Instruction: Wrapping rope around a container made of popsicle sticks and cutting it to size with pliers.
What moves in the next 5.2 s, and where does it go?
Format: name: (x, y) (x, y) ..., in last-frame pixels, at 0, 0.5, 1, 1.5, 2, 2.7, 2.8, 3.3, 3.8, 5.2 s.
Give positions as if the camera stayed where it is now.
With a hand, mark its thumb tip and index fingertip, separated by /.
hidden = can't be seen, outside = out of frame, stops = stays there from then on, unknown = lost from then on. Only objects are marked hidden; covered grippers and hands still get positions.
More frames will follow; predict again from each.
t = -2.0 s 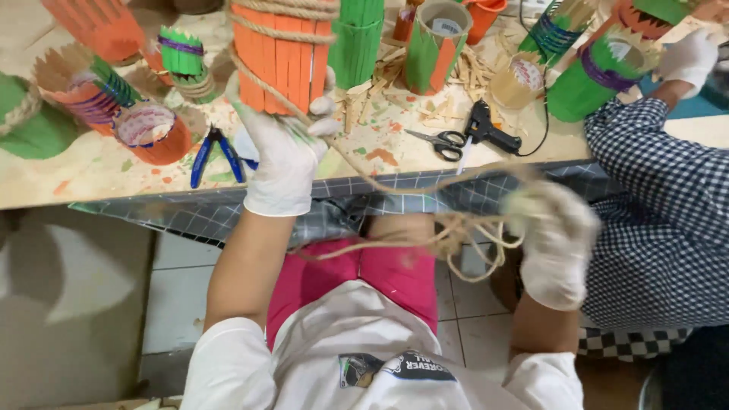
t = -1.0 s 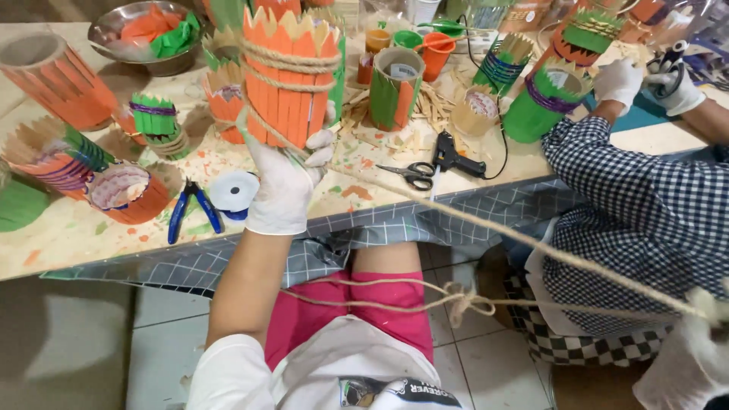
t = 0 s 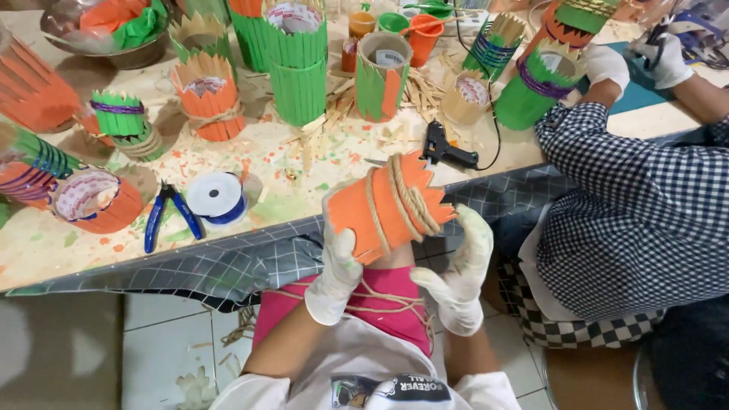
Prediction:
orange popsicle stick container: (385, 207) (359, 207) (338, 197) (335, 202) (321, 195) (318, 202) (324, 210) (302, 204) (283, 199) (332, 228)
jute rope: (408, 199) (371, 198) (348, 186) (340, 189) (332, 186) (405, 189) (426, 185) (397, 211) (347, 207) (342, 219)
left hand: (329, 202)/(343, 203) (314, 221)/(322, 206) (294, 217)/(322, 218) (283, 211)/(312, 225) (296, 213)/(294, 208) (317, 236)/(307, 225) (306, 233)/(322, 238) (296, 235)/(293, 228) (298, 245)/(219, 218) (298, 228)/(319, 255)
right hand: (407, 276)/(467, 215) (385, 250)/(434, 195) (363, 244)/(370, 236) (374, 225)/(377, 212) (404, 216)/(401, 208) (563, 211)/(560, 205) (591, 207)/(591, 192) (561, 271)/(556, 265) (448, 261)/(440, 257) (365, 241)/(378, 189)

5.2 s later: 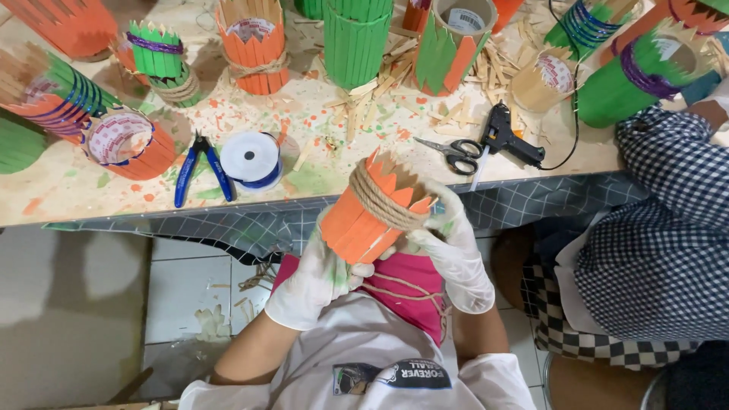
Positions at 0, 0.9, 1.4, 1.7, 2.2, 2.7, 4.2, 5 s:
orange popsicle stick container: (374, 211) (377, 198) (385, 213) (385, 213) (375, 206) (388, 212) (397, 212) (396, 212)
jute rope: (385, 203) (390, 191) (398, 199) (400, 200) (385, 193) (396, 202) (405, 206) (405, 204)
left hand: (336, 204)/(355, 237) (361, 236)/(360, 222) (342, 209)/(358, 201) (364, 243)/(377, 222) (370, 246)/(368, 230) (354, 208)/(364, 203) (379, 243)/(375, 229) (365, 214)/(375, 200)
right hand: (407, 231)/(432, 176) (403, 228)/(431, 166) (412, 231)/(425, 183) (418, 234)/(427, 204) (404, 226)/(439, 170) (410, 232)/(440, 176) (420, 234)/(450, 190) (412, 236)/(456, 176)

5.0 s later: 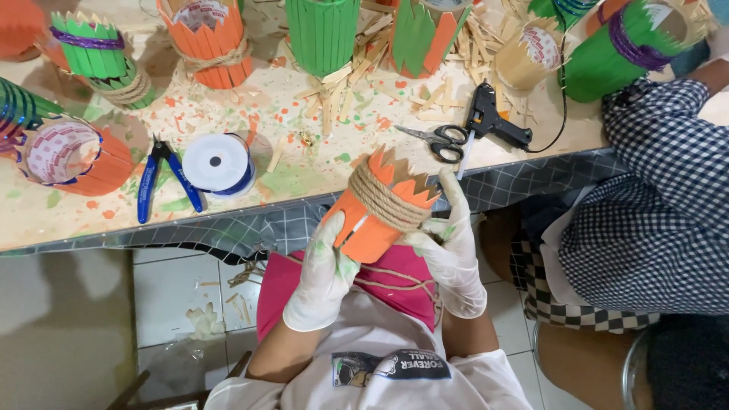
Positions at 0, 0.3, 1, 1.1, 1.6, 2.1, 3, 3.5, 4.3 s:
left hand: (347, 211)/(356, 196) (342, 205)/(358, 200) (361, 231)/(365, 224) (358, 227)/(361, 224) (342, 205)/(355, 204) (378, 237)/(380, 217) (340, 208)/(354, 198) (372, 235)/(371, 219) (335, 206)/(349, 218)
right hand: (397, 234)/(440, 167) (406, 232)/(432, 184) (404, 225)/(450, 171) (404, 226)/(458, 172) (405, 236)/(436, 179) (392, 230)/(442, 173) (399, 235)/(432, 175) (396, 226)/(438, 171) (399, 235)/(421, 192)

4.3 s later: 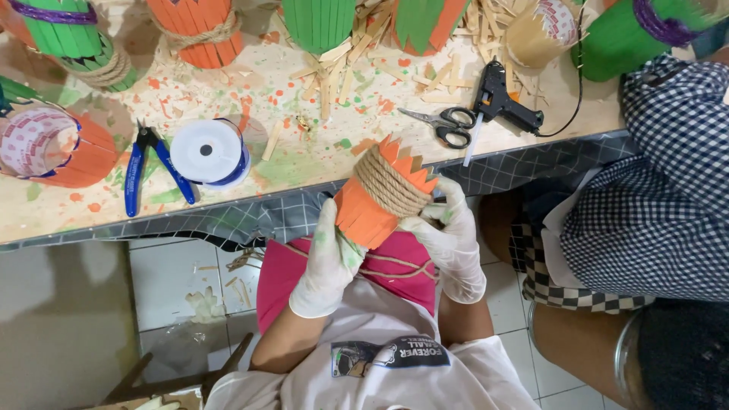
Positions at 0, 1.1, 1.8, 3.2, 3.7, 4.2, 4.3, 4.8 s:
left hand: (335, 194)/(349, 207) (336, 198)/(352, 192) (361, 220)/(366, 207) (342, 207)/(356, 188) (385, 247)/(376, 215) (355, 211)/(358, 194) (350, 204)/(357, 192) (329, 188)/(360, 188)
right hand: (401, 223)/(425, 177) (412, 238)/(435, 182) (406, 222)/(464, 162) (410, 233)/(445, 189) (410, 236)/(448, 179) (398, 227)/(463, 179) (400, 229)/(462, 179) (402, 233)/(437, 181)

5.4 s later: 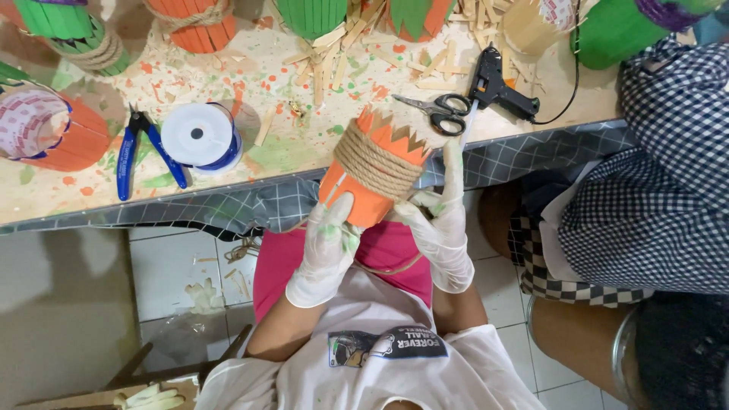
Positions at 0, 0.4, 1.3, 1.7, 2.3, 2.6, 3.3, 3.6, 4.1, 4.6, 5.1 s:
orange popsicle stick container: (372, 170) (388, 186) (382, 179) (386, 189) (384, 191) (385, 175) (381, 189) (364, 175) (367, 182) (383, 194) (394, 199)
jute rope: (377, 164) (392, 183) (387, 172) (390, 184) (386, 191) (388, 176) (384, 186) (366, 166) (370, 177) (383, 195) (395, 202)
left hand: (347, 198)/(351, 179) (338, 187)/(359, 176) (363, 203)/(367, 184) (331, 190)/(355, 182) (331, 187)/(357, 180) (385, 225)/(390, 205) (319, 183)/(334, 179) (311, 175)/(326, 187) (313, 186)/(334, 179) (345, 195)/(363, 179) (361, 201)/(378, 185)
right hand: (390, 199)/(456, 134) (410, 226)/(457, 153) (399, 212)/(448, 148) (405, 231)/(448, 160) (401, 236)/(436, 155) (396, 214)/(440, 145) (416, 221)/(459, 155) (422, 220)/(463, 163) (426, 213)/(472, 165) (418, 216)/(460, 146) (415, 208)/(439, 155)

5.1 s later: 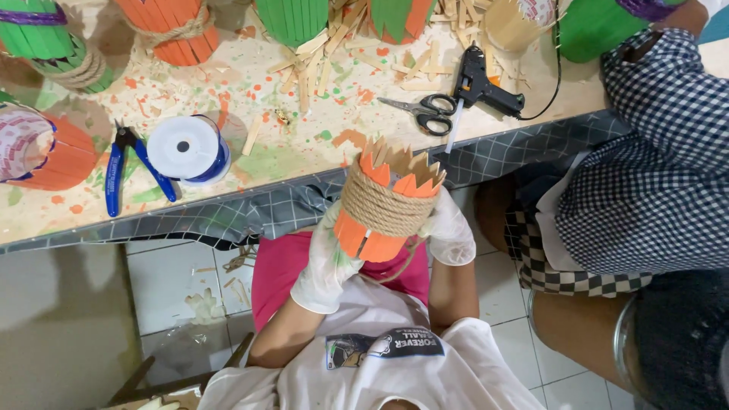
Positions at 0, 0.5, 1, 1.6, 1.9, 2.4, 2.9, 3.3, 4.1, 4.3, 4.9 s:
orange popsicle stick container: (385, 203) (390, 186) (375, 191) (368, 191) (382, 198) (379, 191) (373, 198) (384, 199) (388, 200) (386, 200) (374, 192)
jute rope: (386, 205) (394, 182) (376, 188) (370, 187) (383, 196) (382, 187) (374, 198) (385, 199) (387, 203) (387, 202) (374, 190)
left hand: (352, 206)/(369, 189) (327, 254)/(368, 199) (342, 211)/(346, 214) (333, 215)/(345, 198) (333, 210)/(352, 198) (359, 225)/(369, 213) (335, 217)/(345, 205) (335, 213)/(353, 204) (361, 223)/(360, 198) (363, 223)/(361, 201) (346, 230)/(347, 226)
right hand: (407, 210)/(428, 157) (407, 211)/(416, 166) (391, 223)/(424, 169) (402, 223)/(449, 183) (404, 228)/(427, 165) (385, 216)/(401, 175) (403, 237)/(433, 182) (407, 238)/(431, 177) (391, 242)/(417, 181) (385, 242)/(412, 184) (392, 236)/(435, 177)

